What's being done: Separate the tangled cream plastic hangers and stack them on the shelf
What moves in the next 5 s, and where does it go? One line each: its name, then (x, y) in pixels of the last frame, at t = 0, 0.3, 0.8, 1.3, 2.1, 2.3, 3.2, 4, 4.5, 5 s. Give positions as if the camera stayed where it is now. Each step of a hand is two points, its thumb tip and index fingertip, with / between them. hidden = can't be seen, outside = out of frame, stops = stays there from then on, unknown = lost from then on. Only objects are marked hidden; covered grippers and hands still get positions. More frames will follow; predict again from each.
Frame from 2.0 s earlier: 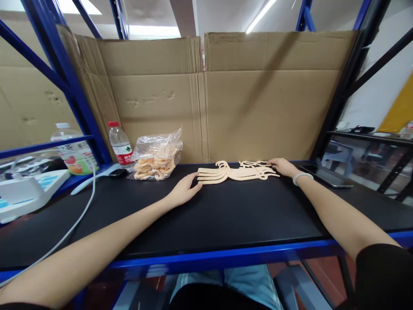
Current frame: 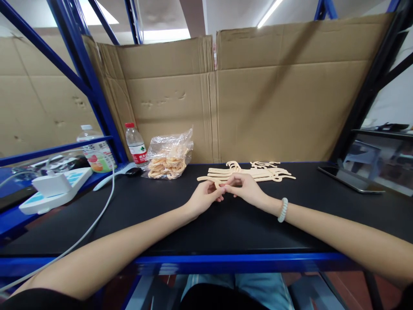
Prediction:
cream plastic hanger: (241, 179) (239, 176) (240, 175) (248, 169) (251, 167) (251, 167) (251, 167) (248, 170) (252, 163) (245, 180)
small cream hanger end piece: (210, 179) (201, 172) (195, 171) (196, 169) (200, 168) (201, 169) (202, 169) (194, 167) (195, 169) (192, 192)
left hand: (229, 188)/(224, 189) (220, 181)/(216, 183) (213, 177)/(207, 179) (216, 180)/(211, 178) (215, 179)/(208, 178) (216, 182)/(208, 180) (214, 182)/(207, 180) (213, 180)/(203, 177) (217, 186)/(212, 184) (233, 215)/(242, 199)
right hand: (222, 187)/(227, 187) (241, 174)/(240, 174) (243, 178)/(246, 177) (247, 170)/(243, 172) (250, 167)/(246, 168) (250, 167)/(246, 169) (250, 168)/(246, 170) (248, 169)/(246, 176) (250, 160)/(250, 163) (241, 176)/(244, 170)

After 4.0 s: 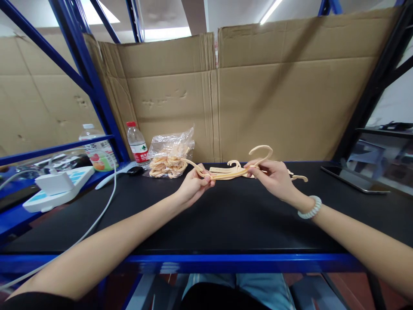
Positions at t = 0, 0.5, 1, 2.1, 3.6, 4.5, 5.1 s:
cream plastic hanger: (250, 169) (253, 162) (247, 179) (240, 184) stops
small cream hanger end piece: (195, 166) (196, 168) (193, 191) (190, 188) stops
left hand: (214, 179)/(205, 176) (218, 185)/(213, 183) (234, 215)/(244, 198) (229, 209)/(234, 193) (194, 187)/(192, 184) (196, 179)/(195, 179) (199, 178)/(199, 178)
right hand: (249, 168)/(247, 175) (252, 159)/(251, 162) (243, 176)/(246, 169) (250, 189)/(249, 189) (291, 175)/(292, 176) (275, 165)/(276, 172) (282, 153)/(279, 157)

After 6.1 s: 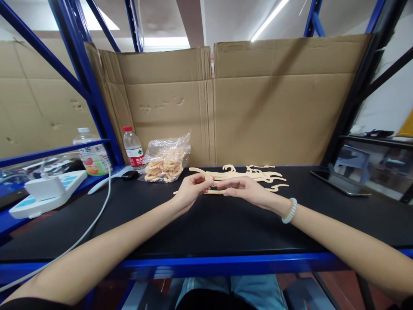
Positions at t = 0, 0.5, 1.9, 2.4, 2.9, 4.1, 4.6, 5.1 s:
cream plastic hanger: (233, 177) (234, 178) (250, 170) (248, 170) (248, 170) (237, 163) (239, 160) (237, 167)
small cream hanger end piece: (201, 171) (189, 164) (199, 167) (201, 169) (201, 171) (186, 169) (184, 174) (182, 181)
left hand: (216, 181)/(213, 181) (200, 165)/(197, 171) (210, 182)/(206, 180) (210, 185)/(207, 182) (210, 188)/(205, 183) (204, 184)/(199, 178) (203, 176)/(201, 173) (215, 192)/(219, 185)
right hand: (226, 191)/(217, 186) (247, 181)/(247, 182) (255, 182)/(258, 179) (255, 182)/(257, 180) (253, 182)/(256, 180) (244, 176)/(244, 177) (247, 173)/(245, 172) (246, 182)/(245, 180)

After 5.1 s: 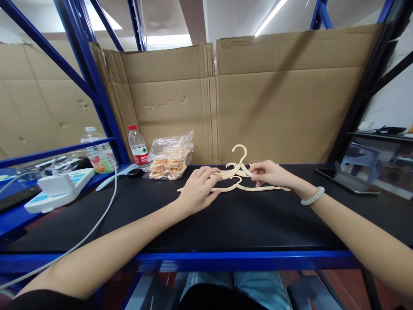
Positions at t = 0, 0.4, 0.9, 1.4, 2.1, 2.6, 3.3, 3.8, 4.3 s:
cream plastic hanger: (240, 165) (238, 188) (238, 187) stops
small cream hanger end piece: (186, 179) (184, 184) (182, 191) (186, 185) (192, 190) (196, 188) (198, 188) (198, 187) (198, 185)
left hand: (218, 190)/(222, 183) (212, 196)/(213, 196) (210, 192)/(216, 193) (208, 188)/(216, 186) (193, 182)/(197, 177) (195, 188)/(198, 183) (195, 184)/(195, 184) (193, 185)/(192, 185) (192, 183)/(191, 183)
right hand: (250, 180)/(248, 178) (251, 196)/(249, 196) (258, 192)/(250, 188) (259, 188)/(254, 188) (268, 180)/(262, 177) (286, 187)/(277, 181) (287, 190)/(275, 182) (287, 191)/(281, 184) (285, 185)/(284, 182)

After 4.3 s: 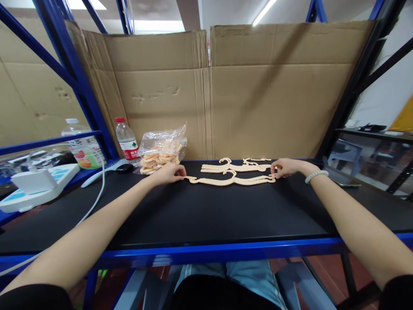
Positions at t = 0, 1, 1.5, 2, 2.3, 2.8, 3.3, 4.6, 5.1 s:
cream plastic hanger: (229, 168) (229, 168) (229, 168) (229, 168) (229, 168) (229, 168) hidden (240, 151) (242, 163)
small cream hanger end piece: (261, 159) (261, 159) (261, 159) (261, 159) (260, 161) (252, 147) (192, 162) (179, 157) (183, 162)
left hand: (185, 178)/(184, 179) (188, 174)/(188, 171) (193, 174)/(194, 172) (196, 177)/(198, 175) (199, 179)/(202, 177) (210, 180)/(212, 177) (212, 172)/(208, 175) (204, 166)/(201, 165) (204, 176)/(196, 176)
right hand: (276, 179)/(275, 177) (274, 162)/(272, 163) (272, 159)/(269, 160) (268, 161)/(262, 159) (271, 162)/(265, 162) (261, 150)/(258, 150) (214, 167)/(213, 169) (247, 160)/(243, 158) (247, 169)/(250, 174)

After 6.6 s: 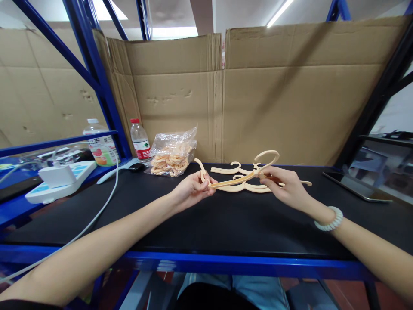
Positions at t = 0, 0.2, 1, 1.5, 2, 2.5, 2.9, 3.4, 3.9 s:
cream plastic hanger: (254, 173) (254, 173) (254, 173) (253, 175) (249, 175) (254, 164) (245, 180) (248, 190) (246, 187)
small cream hanger end piece: (203, 169) (203, 169) (202, 168) (197, 166) (192, 170) (197, 171) (193, 191) (195, 188) (188, 190)
left hand: (214, 186)/(206, 182) (214, 186)/(205, 182) (214, 185)/(204, 181) (213, 188)/(203, 180) (204, 181)/(200, 177) (215, 188)/(211, 188) (232, 229)/(244, 221) (229, 220)/(240, 210) (217, 196)/(225, 186)
right hand: (261, 179)/(256, 177) (261, 179)/(256, 178) (260, 180)/(257, 181) (257, 182)/(252, 180) (253, 184)/(248, 184) (257, 173)/(254, 173) (248, 185)/(253, 194) (259, 195)/(257, 198) (250, 187)/(248, 190)

